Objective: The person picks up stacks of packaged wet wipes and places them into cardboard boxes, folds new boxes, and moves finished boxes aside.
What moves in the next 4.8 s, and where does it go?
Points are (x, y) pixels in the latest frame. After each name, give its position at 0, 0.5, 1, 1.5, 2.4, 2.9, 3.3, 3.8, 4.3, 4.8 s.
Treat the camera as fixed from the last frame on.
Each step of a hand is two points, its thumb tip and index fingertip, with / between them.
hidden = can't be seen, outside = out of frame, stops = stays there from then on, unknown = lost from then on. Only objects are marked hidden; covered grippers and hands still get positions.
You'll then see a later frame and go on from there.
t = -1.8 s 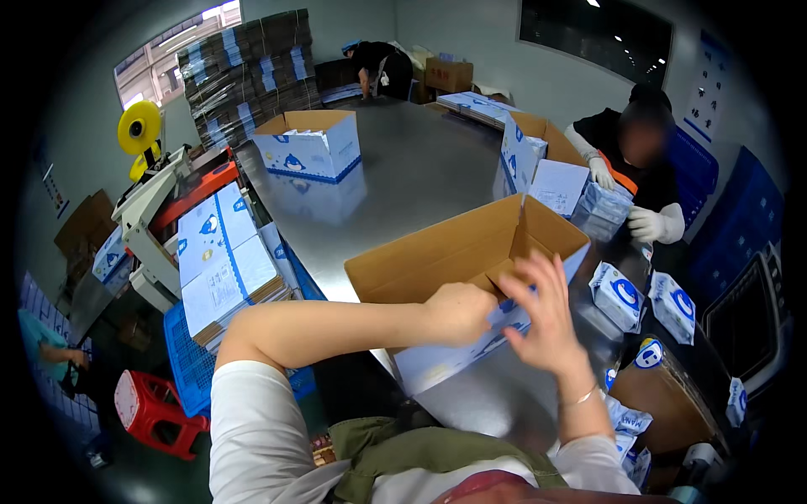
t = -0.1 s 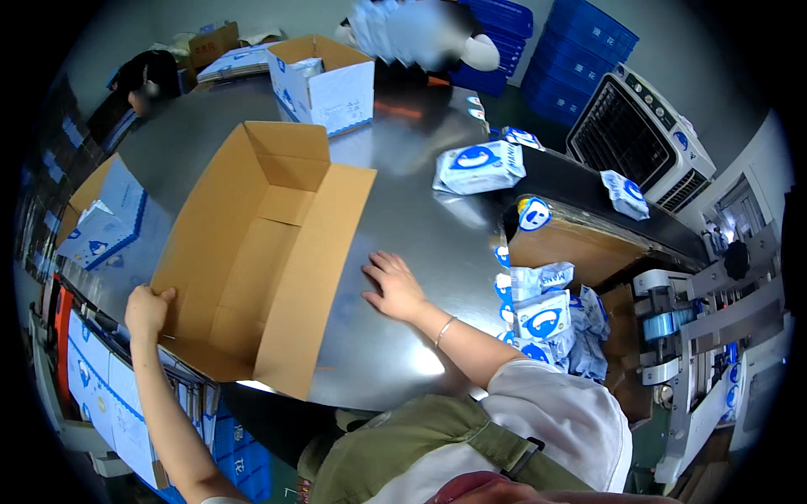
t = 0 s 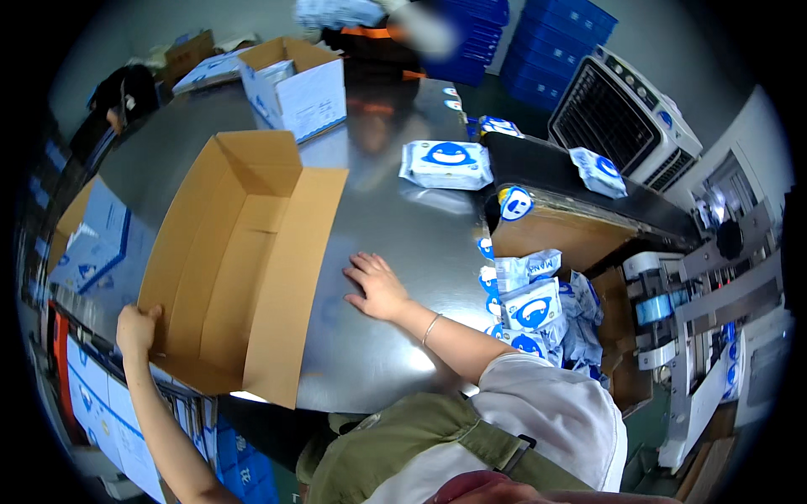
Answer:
blue printed cardboard box: (240, 265) (237, 267) (242, 272) (244, 278) (198, 263) stops
wet wipes pack: (598, 173) (532, 144) (416, 140) (262, 185) (165, 335) stops
wet wipes pack: (445, 165) (445, 165) (445, 165) (445, 165) (382, 312) (336, 336) (336, 339) (333, 344) (333, 344) (329, 368)
wet wipes pack: hidden hidden hidden hidden (442, 166) (442, 166) (442, 166) (442, 166) (442, 166) (429, 208)
wet wipes pack: hidden hidden hidden hidden (626, 184) (626, 184) (626, 184) (575, 158) (454, 121) (414, 264)
left hand: (154, 310)/(142, 314) (151, 317)/(140, 318) (153, 311)/(141, 317) (158, 301)/(148, 307) (326, 356)/(333, 307) (349, 360)/(345, 312) (353, 365)/(348, 318) (351, 367)/(346, 323) (350, 364)/(348, 321) (337, 387)/(348, 350)
right hand: (350, 297)/(349, 269) (534, 155)/(526, 116) (441, 161)/(426, 129) (385, 195)/(372, 137) (372, 313)/(351, 285) (400, 266)/(406, 236) (401, 266)/(406, 237) (581, 172)/(574, 132) (477, 146)/(472, 111) (458, 291)/(426, 258)

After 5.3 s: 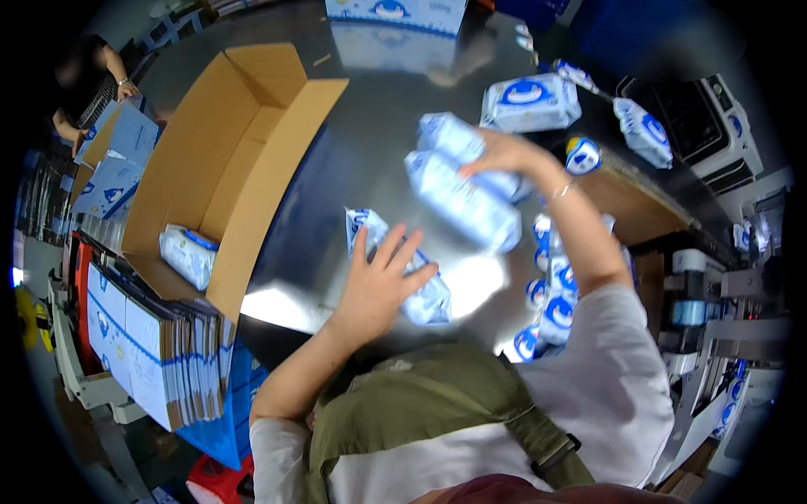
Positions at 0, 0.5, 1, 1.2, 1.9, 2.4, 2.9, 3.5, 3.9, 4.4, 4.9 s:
blue printed cardboard box: (227, 183) (227, 183) (227, 183) (227, 183) (212, 222) (143, 235) (57, 231) stops
blue printed cardboard box: (129, 340) (129, 340) (129, 340) (129, 340) (129, 340) (126, 345) (128, 343) (184, 219) (274, 222) (269, 212) (351, 89)
wet wipes pack: (398, 267) (371, 291) (343, 286) (177, 212) (206, 236) hidden hidden hidden hidden hidden hidden
wet wipes pack: (463, 202) (410, 251) (411, 233) (254, 106) (234, 213) hidden hidden hidden hidden hidden hidden
wet wipes pack: (472, 154) (421, 198) (441, 174) (332, 4) (267, 186) hidden hidden hidden hidden hidden hidden
wet wipes pack: (530, 102) (478, 129) (475, 121) outside (302, 162) hidden hidden hidden hidden hidden hidden
left hand: (394, 289)/(431, 267) (369, 327)/(328, 299) (373, 307)/(341, 276) (208, 232)/(171, 208) (223, 303)/(219, 281) (141, 352)/(128, 369) (143, 392)/(148, 414) (299, 369)/(293, 364) (169, 350)/(153, 271) (171, 223)/(138, 221) (284, 239)/(269, 215)
right hand: (463, 179)/(458, 149) (478, 128)/(468, 95) (511, 114)/(494, 102) outside (397, 237)/(381, 190) (250, 241)/(263, 171) (286, 267)/(271, 251) (298, 57)/(288, 91) (380, 216)/(398, 202) (341, 247)/(297, 183) (406, 232)/(404, 215)

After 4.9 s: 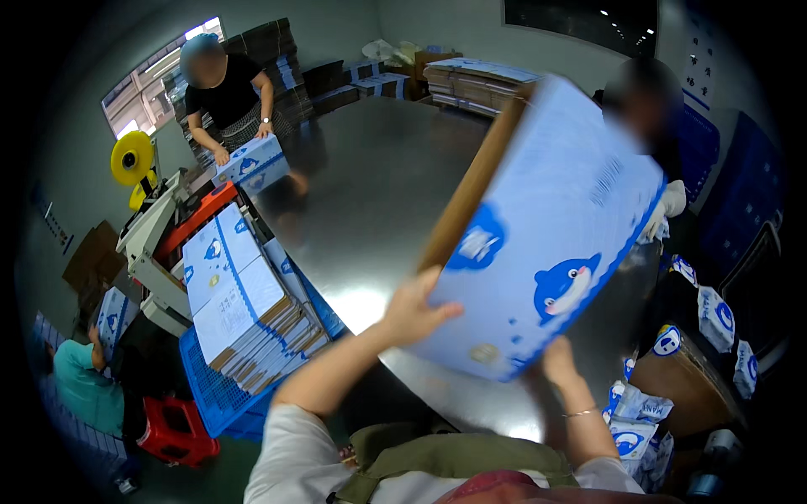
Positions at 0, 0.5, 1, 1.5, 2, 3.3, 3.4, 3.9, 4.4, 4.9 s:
blue printed cardboard box: (542, 233) (459, 289) (443, 274) (439, 275) (436, 281) (427, 280) (429, 278) (444, 275) (462, 275) (425, 243)
wet wipes pack: hidden hidden hidden (695, 328) (695, 328) (695, 328) (648, 265) (600, 285) (383, 308) (360, 269)
left hand: (458, 306)/(455, 285) (388, 254)/(362, 237) (371, 262)/(352, 259) (355, 252)/(339, 254) (356, 251)/(339, 254) (342, 251)/(327, 249) (347, 249)/(333, 248) (365, 241)/(351, 239) (375, 231)/(368, 235) (360, 199)/(358, 187)
right hand: (525, 351)/(526, 339) (508, 320)/(495, 310) (485, 329)/(483, 294) (672, 448)/(729, 431) (688, 462)/(705, 457) (597, 296)/(596, 257) (629, 292)/(628, 248) (593, 321)/(613, 291) (409, 311)/(413, 307) (530, 370)/(543, 345)

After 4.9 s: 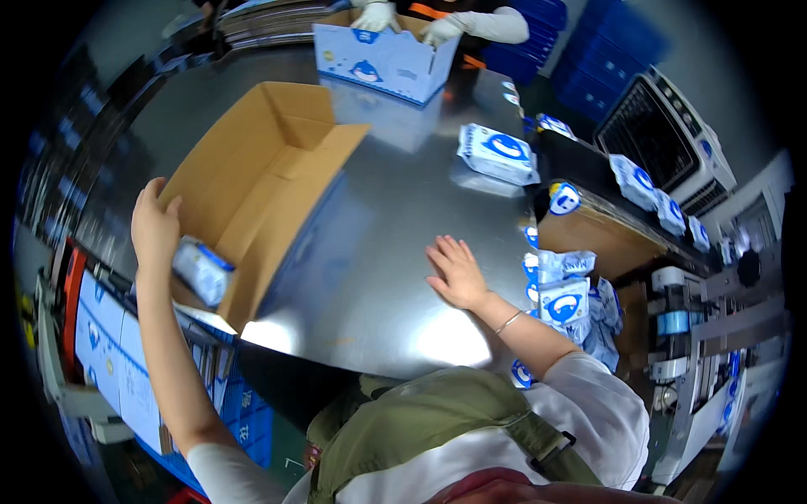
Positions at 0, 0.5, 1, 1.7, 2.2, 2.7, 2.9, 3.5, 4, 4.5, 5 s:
wet wipes pack: (497, 154) (497, 154) (497, 154) (440, 256) (418, 284) (412, 283) (408, 284) (402, 300) (375, 338) (215, 222) (211, 231)
wet wipes pack: (633, 181) (578, 145) (492, 129) (452, 219) (427, 256) (420, 261) (422, 264) (419, 265) (417, 306) (319, 146) (244, 202)
wet wipes pack: (670, 212) (670, 212) (670, 212) (670, 212) (670, 212) (440, 156) (420, 169) (426, 221) (447, 277) (409, 85) (269, 176)
wet wipes pack: (697, 233) (697, 233) (697, 233) (697, 233) (523, 132) (435, 126) (429, 141) (415, 181) (461, 239) (483, 13) (218, 169)
left hand: (168, 196)/(162, 182) (363, 300)/(344, 273) (358, 297)/(342, 271) (442, 318)/(462, 281) (399, 315)/(424, 270) (395, 315)/(419, 272) (397, 319)/(420, 276) (393, 320)/(415, 276) (386, 349)/(383, 340) (245, 261)/(210, 217) (250, 222)/(225, 219)
right hand: (431, 280)/(432, 249) (591, 160)/(592, 123) (502, 152)/(492, 120) (456, 250)/(439, 201) (533, 152)/(518, 105) (440, 148)/(421, 119) (421, 188)/(404, 146) (414, 213)/(389, 176) (478, 240)/(463, 229) (514, 94)/(496, 61) (289, 137)/(294, 92)

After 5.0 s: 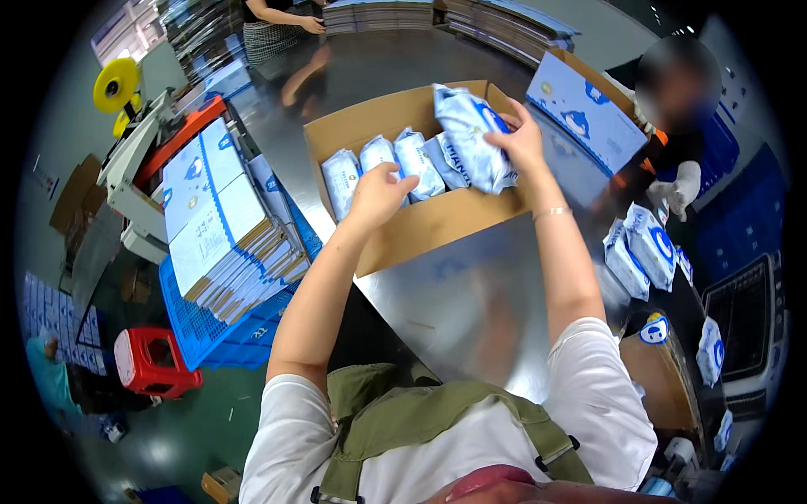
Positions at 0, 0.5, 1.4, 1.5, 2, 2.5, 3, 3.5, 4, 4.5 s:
blue printed cardboard box: (416, 176) (416, 176) (416, 176) (416, 176) (416, 176) (416, 176) (416, 176) (416, 176) (416, 176) (426, 243)
wet wipes pack: (448, 161) (448, 161) (448, 161) (448, 161) (448, 161) (448, 161) (455, 160) (445, 177) (430, 170) (464, 257)
wet wipes pack: (475, 136) (474, 172) (497, 175) (547, 212) hidden hidden hidden hidden hidden hidden
wet wipes pack: (723, 430) (723, 430) (723, 430) (723, 430) (723, 430) (723, 430) (589, 226) (562, 101) (463, 152) (504, 284)
left hand: (419, 182)/(394, 165) (453, 168)/(412, 163) (459, 186)/(438, 170) (500, 230)/(490, 200) (326, 426)/(340, 451) (312, 459)/(356, 492) (463, 155)/(473, 133) (473, 168)/(458, 164) (461, 153)/(434, 139) (396, 325)/(407, 294)
right hand: (487, 137)/(507, 103) (477, 213)/(511, 158) (480, 226)/(510, 178) (532, 252)/(562, 215) unknown

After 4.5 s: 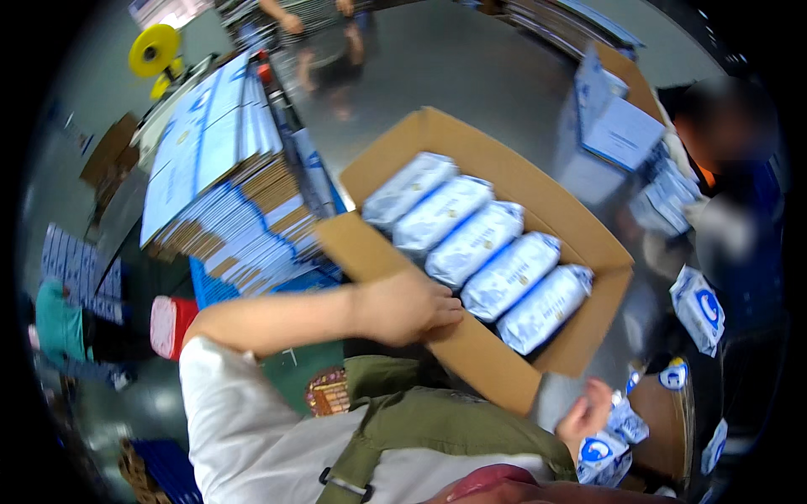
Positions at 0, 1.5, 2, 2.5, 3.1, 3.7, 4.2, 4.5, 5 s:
blue printed cardboard box: (477, 258) hidden (436, 49) (436, 49) (436, 49) hidden hidden hidden hidden
blue printed cardboard box: (202, 145) (536, 143) (552, 288) (519, 247) (568, 281) (472, 195) (470, 193) (483, 202) (516, 202)
wet wipes pack: hidden (683, 305) (683, 305) (683, 305) (683, 305) (683, 305) (683, 305) (655, 299) (486, 363)
wet wipes pack: hidden hidden hidden hidden hidden hidden (734, 267) (698, 276) (665, 283)
left hand: (430, 335)/(446, 304) (382, 315)/(387, 297) (302, 301)/(409, 235) (324, 183)/(340, 165) (486, 273)/(514, 247) (371, 165)/(371, 154) (382, 159)/(381, 148) (388, 158)/(386, 146) (424, 137)/(427, 135)
right hand: (576, 399)/(592, 381) (643, 181)/(613, 162) (541, 322)/(554, 320) (538, 341)/(576, 272) (562, 289)/(560, 279) (694, 320)/(711, 283) (701, 258)/(713, 231) (667, 274)/(677, 243) (668, 301)/(681, 263)

